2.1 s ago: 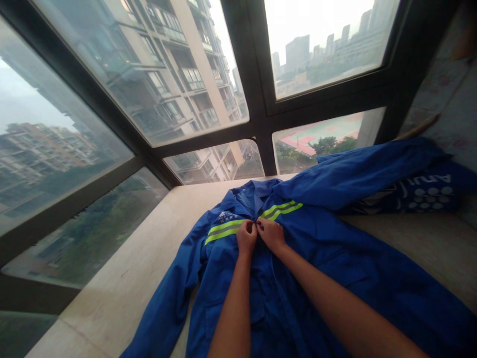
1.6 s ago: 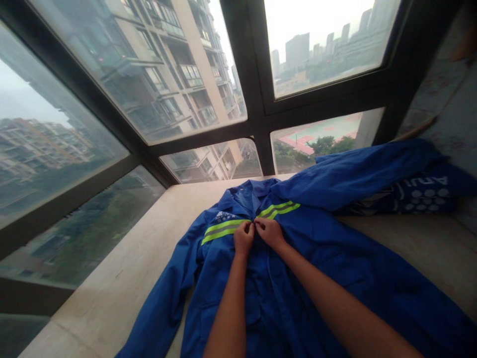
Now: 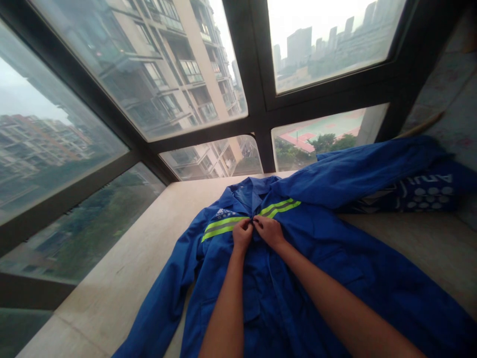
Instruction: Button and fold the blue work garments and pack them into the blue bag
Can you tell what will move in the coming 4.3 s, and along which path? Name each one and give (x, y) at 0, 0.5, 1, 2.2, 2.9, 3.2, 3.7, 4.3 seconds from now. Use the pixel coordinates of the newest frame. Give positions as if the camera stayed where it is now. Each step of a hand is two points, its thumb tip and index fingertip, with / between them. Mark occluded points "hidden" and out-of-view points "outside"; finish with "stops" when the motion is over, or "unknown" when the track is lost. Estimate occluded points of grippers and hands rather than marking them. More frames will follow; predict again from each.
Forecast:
blue work jacket with reflective stripes: (265, 275) (266, 275) (265, 274) (266, 266) (264, 268) (263, 270) (267, 284) (263, 279)
left hand: (251, 224)/(253, 221) (251, 224)/(255, 220) (251, 222)/(252, 219) (248, 218)/(246, 216) (245, 216)/(243, 209) (238, 242)/(236, 229) (239, 319)/(233, 292) (231, 299)/(225, 278)
right hand: (256, 222)/(253, 221) (257, 218)/(256, 222) (256, 219)/(257, 225) (263, 217)/(257, 214) (263, 224)/(255, 223) (283, 263)/(272, 250) (305, 334)/(288, 302) (293, 312)/(282, 282)

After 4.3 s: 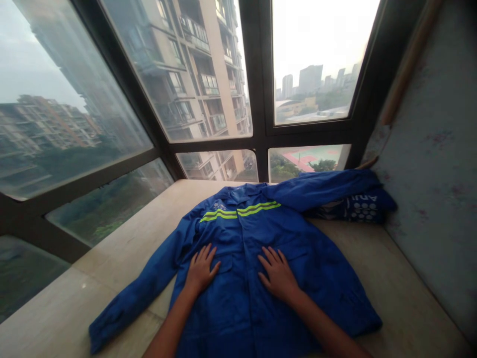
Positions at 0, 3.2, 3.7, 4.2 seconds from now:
blue work jacket with reflective stripes: (244, 254) (236, 235) (238, 255) (238, 253)
left hand: (219, 265)/(216, 251) (155, 330)/(170, 304) unknown
right hand: (262, 275)/(257, 257) (348, 261)/(335, 251) (368, 317)/(355, 299) (302, 283)/(294, 267)

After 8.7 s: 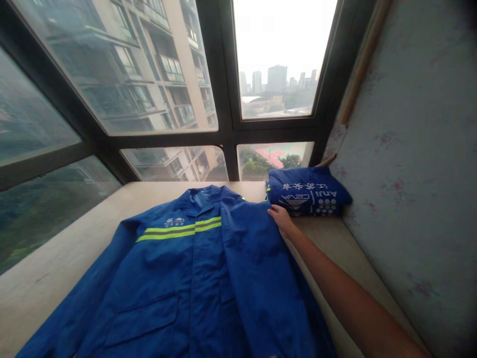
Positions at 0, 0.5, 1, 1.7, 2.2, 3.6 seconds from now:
blue work jacket with reflective stripes: (195, 288) (200, 283) (204, 278) (207, 271) (205, 274) (191, 289)

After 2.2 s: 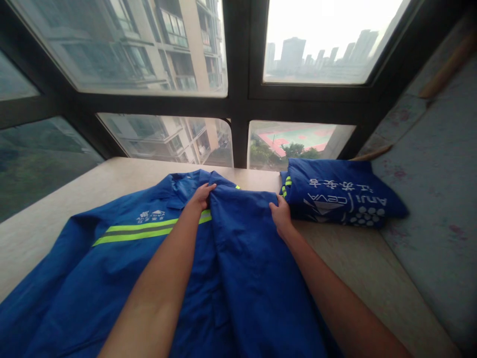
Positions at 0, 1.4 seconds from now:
blue work jacket with reflective stripes: (198, 288) (173, 333)
left hand: (220, 186)/(219, 184) outside/(321, 348)
right hand: (268, 201)/(269, 194) (336, 343)/(319, 307)

